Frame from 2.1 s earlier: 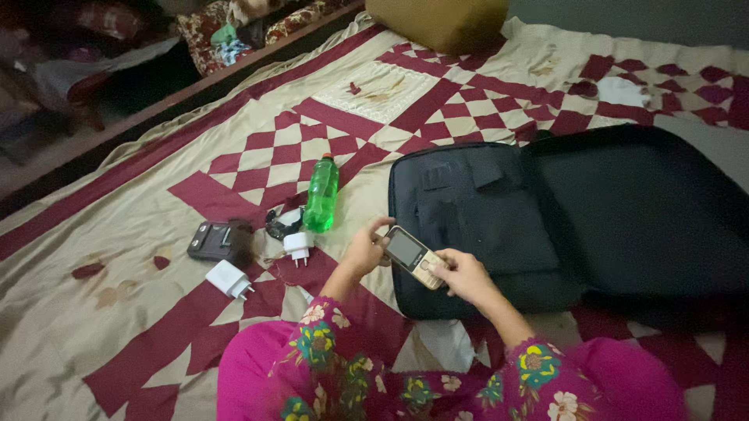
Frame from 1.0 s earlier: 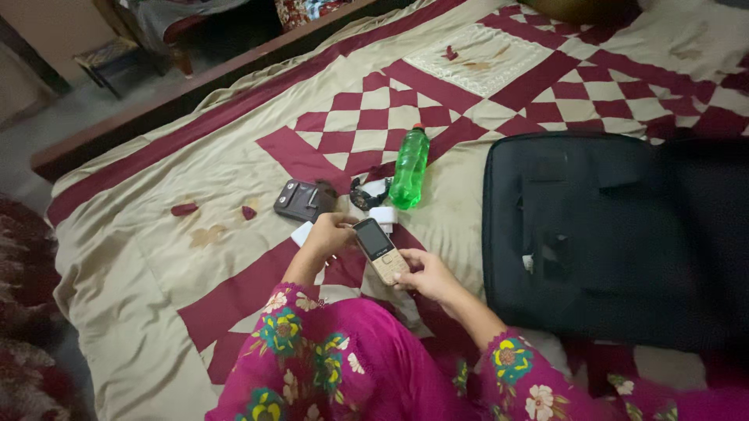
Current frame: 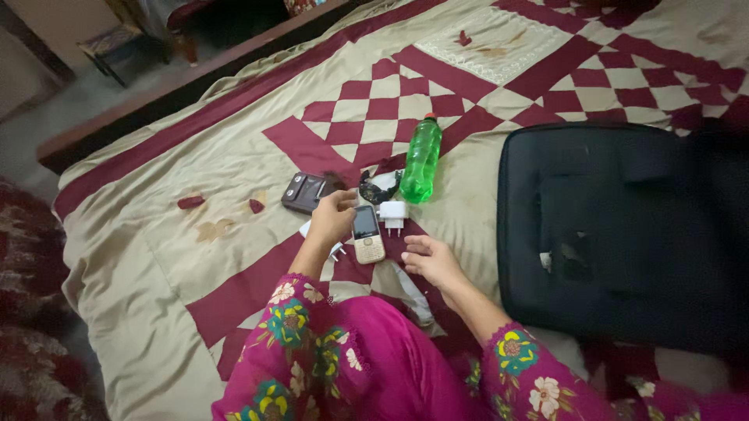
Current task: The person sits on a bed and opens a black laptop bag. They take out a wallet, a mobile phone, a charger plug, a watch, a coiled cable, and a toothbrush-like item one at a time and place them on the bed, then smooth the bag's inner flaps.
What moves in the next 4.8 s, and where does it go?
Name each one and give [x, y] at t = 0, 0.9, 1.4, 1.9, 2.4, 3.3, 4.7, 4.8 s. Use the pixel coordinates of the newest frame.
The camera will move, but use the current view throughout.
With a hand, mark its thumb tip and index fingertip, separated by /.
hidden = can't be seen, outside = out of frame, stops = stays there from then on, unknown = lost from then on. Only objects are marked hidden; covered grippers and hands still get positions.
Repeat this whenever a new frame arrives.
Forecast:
left hand: [351, 211]/[354, 192] [437, 216]/[442, 205] [502, 220]/[505, 208] [579, 261]/[583, 231] [572, 264]/[579, 232] [572, 266]/[583, 236] [531, 260]/[557, 224] [528, 258]/[539, 229]
right hand: [405, 256]/[405, 240] [483, 251]/[478, 242] [560, 245]/[553, 234] [623, 266]/[639, 238] [611, 260]/[623, 227] [615, 269]/[626, 237] [616, 294]/[623, 251] [615, 295]/[623, 252]

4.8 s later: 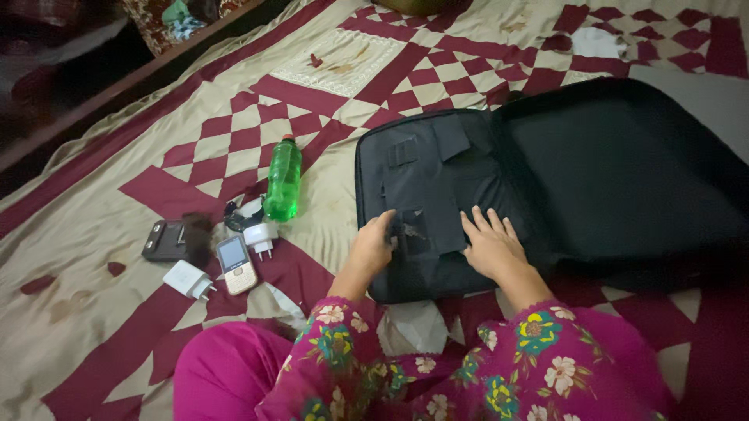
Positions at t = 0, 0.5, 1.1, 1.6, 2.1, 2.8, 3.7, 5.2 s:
bunch of small silver keys: hidden [394, 241] [396, 240] [399, 242] [396, 244] [379, 230] [346, 220] [301, 230]
left hand: [392, 239]/[393, 211] [389, 250]/[390, 227] [399, 243]/[394, 235] [399, 238]/[396, 242] [388, 238]/[389, 245] [372, 223]/[373, 226] [332, 208]/[335, 209] [293, 239]/[289, 218]
right hand: [466, 250]/[464, 213] [467, 221]/[462, 198] [423, 231]/[430, 208] [421, 230]/[428, 207] [424, 235]/[429, 209] [421, 241]/[427, 210] [366, 225]/[361, 209] [324, 233]/[322, 220]

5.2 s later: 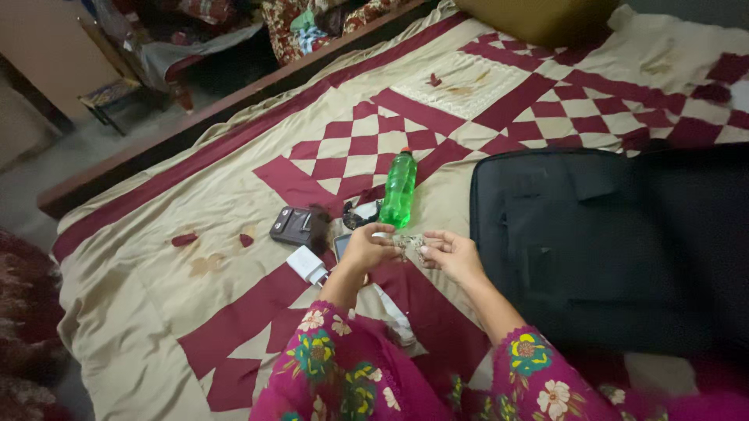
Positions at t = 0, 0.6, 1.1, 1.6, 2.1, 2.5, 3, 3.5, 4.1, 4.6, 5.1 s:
bunch of small silver keys: [410, 243] [391, 238] [385, 236] [379, 230] hidden hidden hidden hidden hidden hidden hidden
left hand: [398, 250]/[395, 229] [380, 239]/[383, 229] [370, 236]/[371, 223] [364, 228]/[360, 215] [362, 224]/[358, 211] [388, 225]/[384, 212] [439, 232]/[436, 218] [492, 247]/[492, 237] [493, 264]/[491, 253] [481, 257]/[487, 255] [498, 262]/[495, 254]
right hand: [425, 250]/[424, 236] [405, 245]/[402, 236] [398, 239]/[396, 232] [395, 231]/[395, 224] [401, 232]/[400, 225] [421, 229]/[415, 224] [481, 233]/[473, 230] [536, 250]/[528, 246] [557, 263]/[553, 255] [549, 268]/[547, 258] [548, 264]/[544, 255]

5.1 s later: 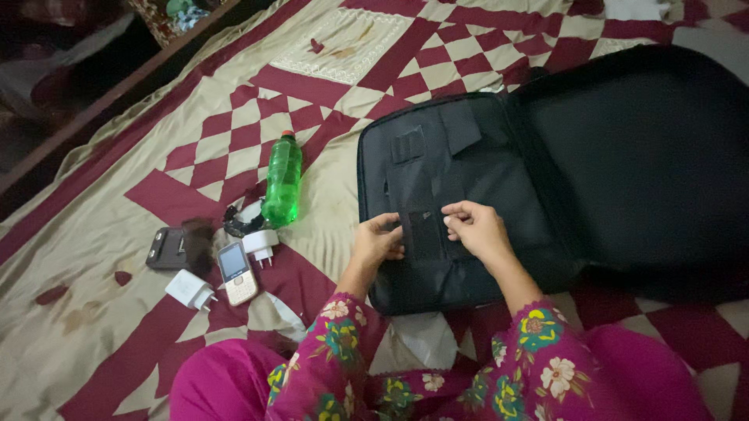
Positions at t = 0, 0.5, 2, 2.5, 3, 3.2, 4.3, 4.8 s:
key with round black head: hidden hidden hidden [380, 231] [336, 229] [327, 226] [305, 223] [281, 218]
left hand: [404, 227]/[402, 219] [411, 227]/[402, 222] [391, 231]/[389, 235] [376, 227]/[377, 231] [336, 223]/[339, 227] [324, 222]/[329, 227] [272, 227]/[268, 227] [274, 228]/[261, 223]
right hand: [447, 219]/[443, 210] [446, 220]/[442, 211] [439, 255]/[425, 235] [405, 244]/[405, 220] [356, 229]/[353, 219] [347, 227]/[345, 219] [326, 222]/[323, 219] [304, 222]/[302, 218]

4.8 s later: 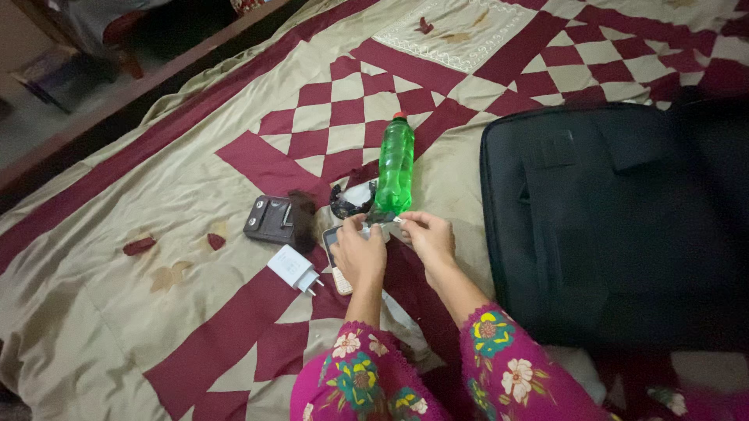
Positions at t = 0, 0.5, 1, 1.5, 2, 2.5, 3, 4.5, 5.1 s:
left hand: [376, 227]/[360, 218] [378, 230]/[365, 216] [388, 231]/[380, 217] [401, 234]/[389, 216] [441, 233]/[436, 214] [503, 225]/[501, 207] [546, 221]/[544, 203] [624, 167]/[584, 154] [609, 165]/[584, 164]
right hand: [405, 225]/[401, 220] [419, 236]/[408, 229] [443, 240]/[433, 235] [480, 239]/[469, 233] [522, 239]/[508, 229] [588, 235]/[573, 225] [623, 217]/[608, 208] [601, 200]/[613, 173] [606, 196]/[624, 169]

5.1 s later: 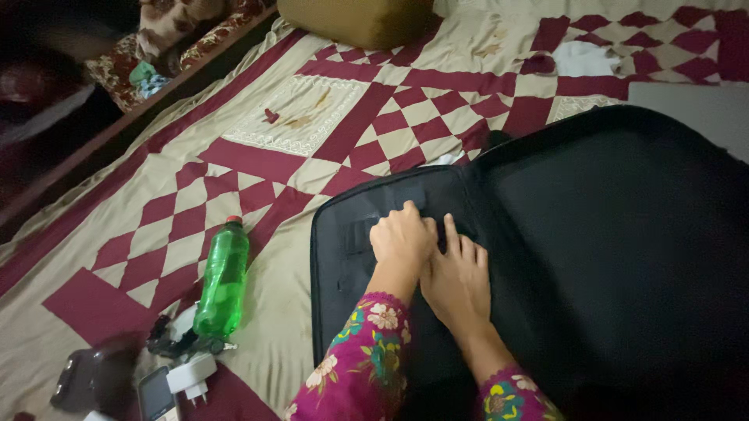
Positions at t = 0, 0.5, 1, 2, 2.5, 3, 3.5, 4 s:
left hand: [427, 218]/[410, 220] [420, 211]/[409, 217] [411, 210]/[404, 222] [390, 232]/[381, 203] [408, 243]/[412, 210] [419, 244]/[409, 215] [423, 244]/[406, 228] [406, 249]/[404, 238]
right hand: [423, 256]/[432, 224] [427, 258]/[433, 223] [430, 257]/[434, 224] [433, 257]/[441, 220] [432, 259]/[444, 217] [432, 255]/[446, 214] [431, 255]/[448, 217] [426, 270]/[445, 231]

